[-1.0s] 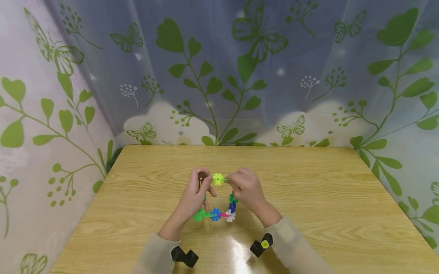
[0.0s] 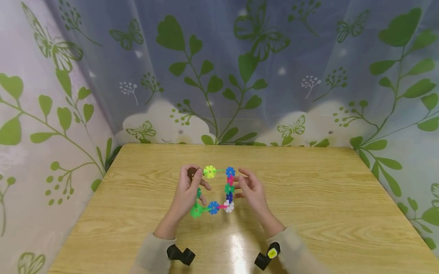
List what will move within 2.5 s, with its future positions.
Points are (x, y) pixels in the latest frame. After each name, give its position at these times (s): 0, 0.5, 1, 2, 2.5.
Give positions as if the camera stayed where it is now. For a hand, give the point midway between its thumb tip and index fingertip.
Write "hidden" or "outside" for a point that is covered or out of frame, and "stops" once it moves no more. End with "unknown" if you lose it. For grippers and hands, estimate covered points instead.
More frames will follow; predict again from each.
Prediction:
square frame of colorful snowflake blocks: (212, 190) (214, 190) (215, 189) (218, 191) (220, 195)
left hand: (202, 168) (203, 168) (203, 168) (208, 170) (212, 171)

